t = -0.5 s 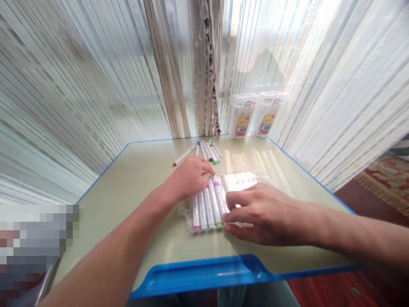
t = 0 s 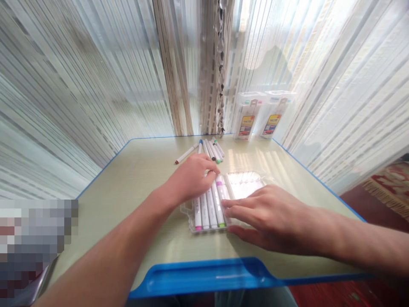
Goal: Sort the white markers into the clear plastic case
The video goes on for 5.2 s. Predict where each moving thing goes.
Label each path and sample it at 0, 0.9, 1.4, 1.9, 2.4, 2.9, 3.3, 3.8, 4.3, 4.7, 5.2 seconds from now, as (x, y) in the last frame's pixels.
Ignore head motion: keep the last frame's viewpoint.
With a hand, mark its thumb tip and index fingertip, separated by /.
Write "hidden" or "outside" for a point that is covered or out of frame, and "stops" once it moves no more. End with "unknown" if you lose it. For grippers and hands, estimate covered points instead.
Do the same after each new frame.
white marker with brown end: (187, 154) (187, 154) (187, 153) (183, 143) (236, 152) (238, 157) (229, 161) (229, 164) (223, 146) (226, 141) (229, 141)
left hand: (212, 172)/(221, 177) (208, 173)/(220, 177) (184, 157)/(181, 155) (176, 150)/(177, 152) (218, 161)/(220, 159) (233, 162)/(228, 152) (226, 154)/(224, 157) (229, 163)/(224, 164) (203, 142)/(202, 145) (202, 137)/(209, 139) (213, 143)/(214, 140)

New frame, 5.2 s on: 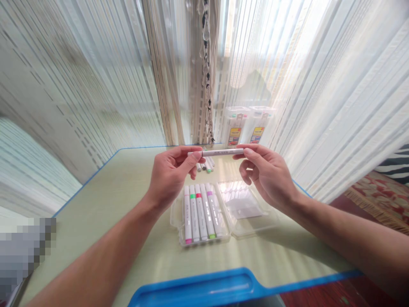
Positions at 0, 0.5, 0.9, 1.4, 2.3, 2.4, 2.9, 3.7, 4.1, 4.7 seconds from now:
white marker with brown end: (218, 153) (219, 149) (218, 151) (213, 158) (217, 167) (218, 170) (217, 158) (219, 167) (220, 168) (217, 159)
left hand: (203, 155)/(204, 151) (195, 149)/(199, 148) (197, 151)/(197, 150) (211, 162)/(208, 158) (220, 174)/(212, 171) (221, 175)/(213, 174) (207, 154)/(206, 160) (219, 169)/(214, 166) (219, 169)/(217, 169) (209, 155)/(208, 161)
right hand: (243, 150)/(238, 150) (245, 148)/(241, 148) (240, 151)/(239, 149) (236, 156)/(234, 156) (230, 168)/(232, 163) (226, 174)/(229, 168) (237, 154)/(230, 157) (230, 167)/(229, 163) (227, 169)/(226, 166) (236, 154)/(232, 156)

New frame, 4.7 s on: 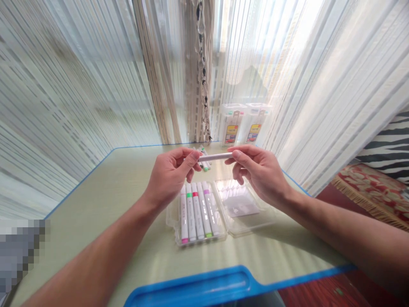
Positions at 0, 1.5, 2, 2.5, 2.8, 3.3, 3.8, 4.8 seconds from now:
white marker with brown end: (213, 157) (222, 160) (219, 159) (206, 157) (200, 164) (201, 169) (202, 171) (212, 186)
left hand: (204, 153)/(203, 159) (216, 181)/(220, 158) (215, 171)/(214, 159) (187, 152)/(189, 153) (189, 157)/(192, 157) (195, 161)/(199, 162) (198, 164)/(202, 169) (208, 165)/(208, 165)
right hand: (232, 152)/(228, 154) (231, 153)/(227, 153) (230, 153)/(226, 154) (223, 168)/(219, 158) (224, 193)/(211, 166) (223, 203)/(210, 169) (224, 211)/(209, 170) (220, 215)/(213, 201)

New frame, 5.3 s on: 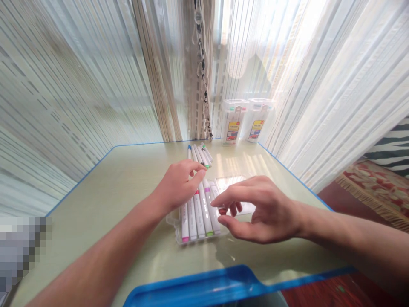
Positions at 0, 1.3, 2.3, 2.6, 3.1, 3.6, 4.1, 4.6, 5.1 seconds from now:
white marker with brown end: (213, 192) (217, 204) (217, 207) stops
white marker with blue cap: (190, 153) (190, 153) (190, 153) (190, 153) (190, 153) (190, 153) (187, 157) (180, 158) (172, 148)
left hand: (204, 170)/(207, 173) (207, 181)/(213, 181) (203, 180)/(213, 184) (203, 179)/(213, 184) (198, 178)/(208, 177) (181, 167)/(189, 167) (185, 163)/(189, 157) (172, 165)/(174, 163) (164, 158)/(170, 154)
right hand: (222, 222)/(217, 212) (226, 230)/(226, 229) (225, 239)/(223, 225) (226, 237)/(222, 225) (220, 232)/(212, 209) (216, 225)/(207, 194) (218, 187)/(216, 184) (220, 181)/(218, 181) (221, 180)/(219, 184)

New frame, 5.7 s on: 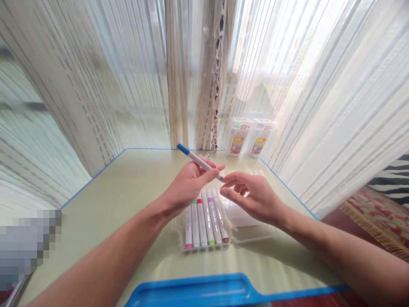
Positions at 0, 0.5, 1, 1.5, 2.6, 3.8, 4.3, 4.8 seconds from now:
white marker with blue cap: (200, 162) (210, 165) (226, 179) (223, 171) (226, 160) (225, 159) (225, 160) (227, 166)
left hand: (223, 170)/(220, 173) (217, 164)/(213, 166) (228, 182)/(216, 181) (219, 170)/(213, 173) (206, 156)/(211, 158) (204, 154)/(213, 155) (212, 163)/(213, 157) (220, 175)/(214, 167)
right hand: (221, 191)/(222, 186) (231, 174)/(229, 184) (225, 184)/(230, 181) (237, 170)/(235, 171) (244, 163)/(240, 159) (244, 162)/(241, 158) (244, 162)/(241, 161) (241, 165)/(237, 165)

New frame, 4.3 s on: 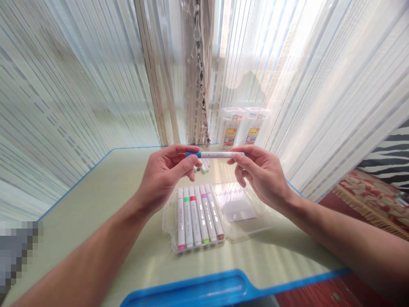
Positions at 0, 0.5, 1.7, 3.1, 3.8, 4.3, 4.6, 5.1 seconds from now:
white marker with blue cap: (215, 154) (217, 161) (215, 156) (217, 156) (214, 152) (210, 167) (216, 176) (218, 161)
left hand: (200, 158)/(201, 152) (210, 170)/(203, 162) (198, 155)/(199, 155) (195, 152)/(203, 151) (192, 150)/(195, 152) (214, 173)/(206, 170) (218, 184)/(213, 183) (203, 156)/(207, 159)
right hand: (234, 154)/(231, 154) (231, 158)/(227, 159) (239, 150)/(233, 153) (241, 147)/(232, 153) (240, 151)/(233, 150) (228, 167)/(228, 168) (219, 183)/(224, 175) (238, 152)/(229, 158)

